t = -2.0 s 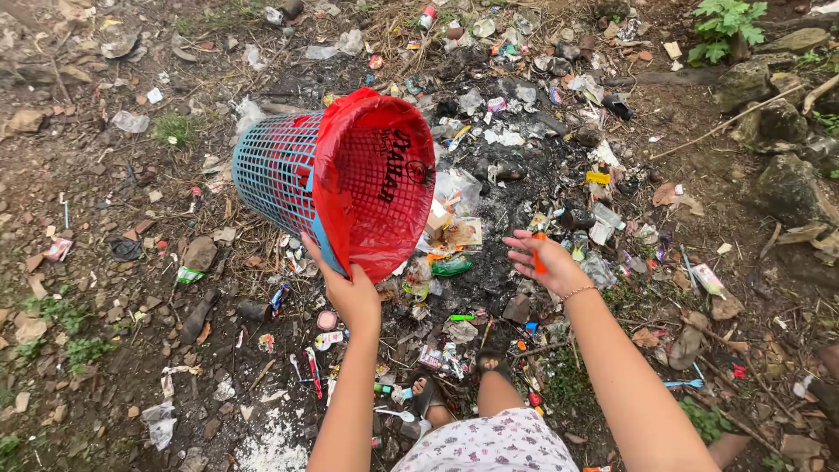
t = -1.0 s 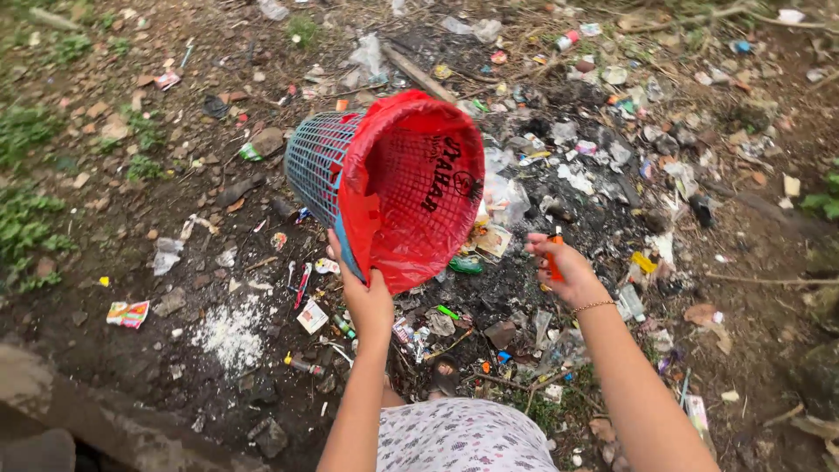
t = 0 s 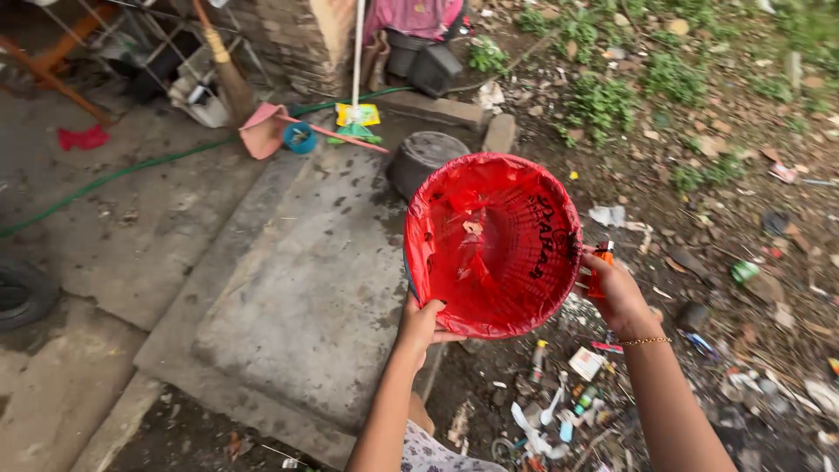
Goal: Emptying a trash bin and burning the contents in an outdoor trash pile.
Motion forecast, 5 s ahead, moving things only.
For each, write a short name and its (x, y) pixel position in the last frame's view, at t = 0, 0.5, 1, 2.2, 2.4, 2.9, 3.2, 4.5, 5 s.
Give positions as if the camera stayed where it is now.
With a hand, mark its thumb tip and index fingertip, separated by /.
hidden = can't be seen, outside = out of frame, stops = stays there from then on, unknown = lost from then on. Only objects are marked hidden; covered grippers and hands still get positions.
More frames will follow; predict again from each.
blue mesh waste basket with red bag liner: (493, 245) (349, 195) (337, 168) (407, 326) (416, 359) (432, 340) (445, 309) (75, 184) (5, 92)
orange lighter: (599, 271) (452, 212) (487, 219) (463, 342) (462, 369) (480, 369) (499, 351) hidden hidden
left hand: (441, 301)/(431, 276) (296, 251)/(293, 230) (309, 244)/(287, 189) (371, 354)/(375, 347) (388, 384)/(396, 389) (395, 357)/(402, 352) (386, 335)/(394, 324) (2, 226)/outside outside
right hand: (587, 254)/(574, 249) (440, 203)/(435, 200) (476, 198)/(466, 199) (455, 336)/(456, 334) (459, 368)/(463, 368) (474, 367)/(479, 368) (487, 344)/(487, 347) (130, 144)/(148, 149) (47, 49)/(56, 56)

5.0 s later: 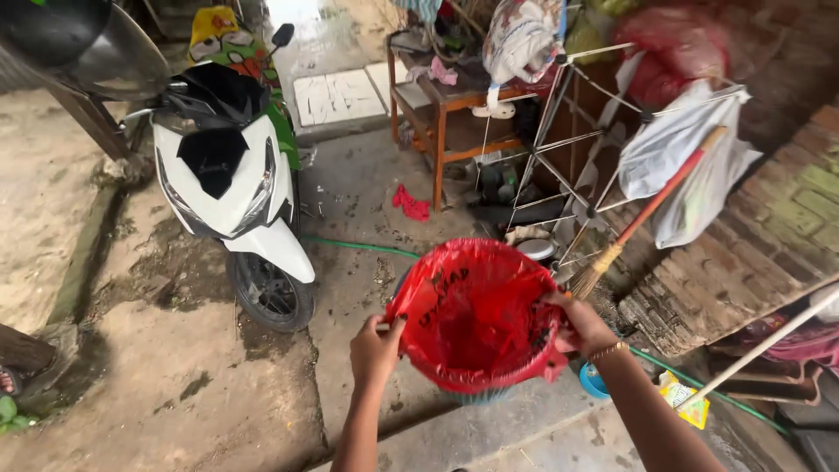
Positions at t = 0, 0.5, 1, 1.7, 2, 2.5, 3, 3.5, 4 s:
blue mesh waste basket with red bag liner: (477, 319) (439, 147) (441, 48) outside outside (453, 24) (435, 4) outside outside
orange lighter: hidden hidden hidden (478, 54) (454, 74) hidden hidden hidden outside
left hand: (400, 317)/(388, 318) (388, 169)/(386, 180) (420, 78)/(415, 88) (439, 36)/(434, 41) (427, 38)/(427, 45) (409, 20)/(413, 32) (430, 32)/(439, 34) (421, 24)/(432, 20) outside
right hand: (545, 296)/(546, 306) (493, 165)/(494, 169) (478, 86)/(479, 88) (474, 46)/(477, 51) (474, 59)/(470, 65) (461, 61)/(472, 64) (448, 53)/(450, 61) (417, 21)/(421, 29) outside

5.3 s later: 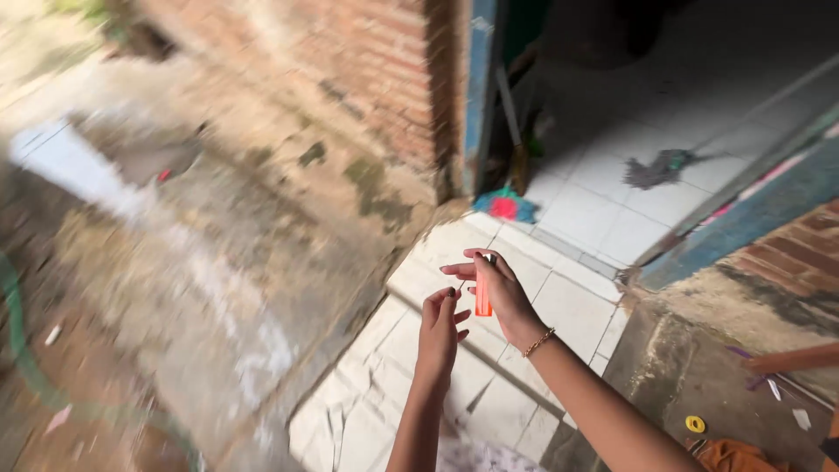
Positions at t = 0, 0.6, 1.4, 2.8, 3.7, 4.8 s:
orange lighter: (482, 291) (634, 126) outside outside outside outside
left hand: (448, 294)/(451, 287) (601, 104)/(597, 107) outside outside outside outside
right hand: (480, 254)/(465, 255) (648, 99)/(628, 101) outside outside outside outside

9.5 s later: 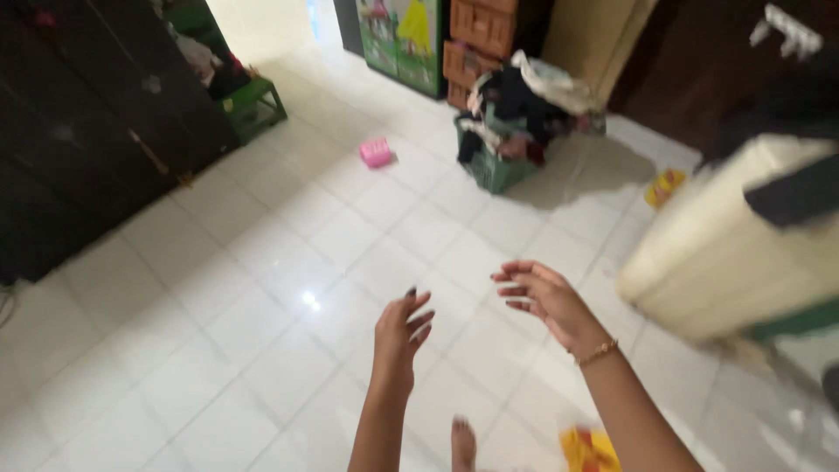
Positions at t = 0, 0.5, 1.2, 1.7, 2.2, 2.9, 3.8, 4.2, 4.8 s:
left hand: (409, 301)/(420, 299) (362, 139)/(369, 145) (352, 23)/(358, 29) outside outside outside outside outside outside/(341, 1)
right hand: (519, 276)/(504, 274) (428, 81)/(420, 88) (435, 6)/(431, 9) outside outside outside outside outside (347, 7)/(359, 9)

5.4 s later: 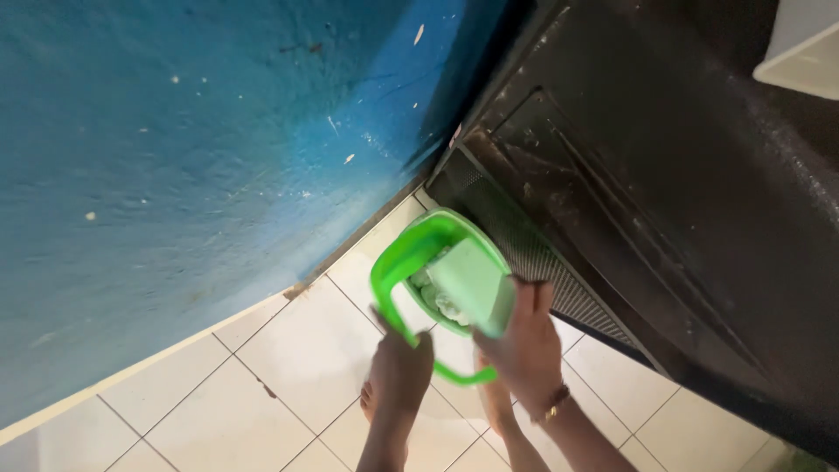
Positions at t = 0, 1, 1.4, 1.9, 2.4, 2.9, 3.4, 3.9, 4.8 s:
bright green swing lid: (443, 295) (377, 293) (382, 306) (382, 306) (382, 306) hidden hidden hidden hidden
light green trash bin with paper waste: (454, 273) (457, 267) (496, 376) outside outside hidden hidden hidden outside
left hand: (424, 333)/(366, 310) (402, 328)/(377, 315) (425, 427)/(401, 367) outside outside unknown
right hand: (473, 328)/(512, 280) (493, 308)/(501, 302) (554, 431)/(558, 416) outside outside unknown

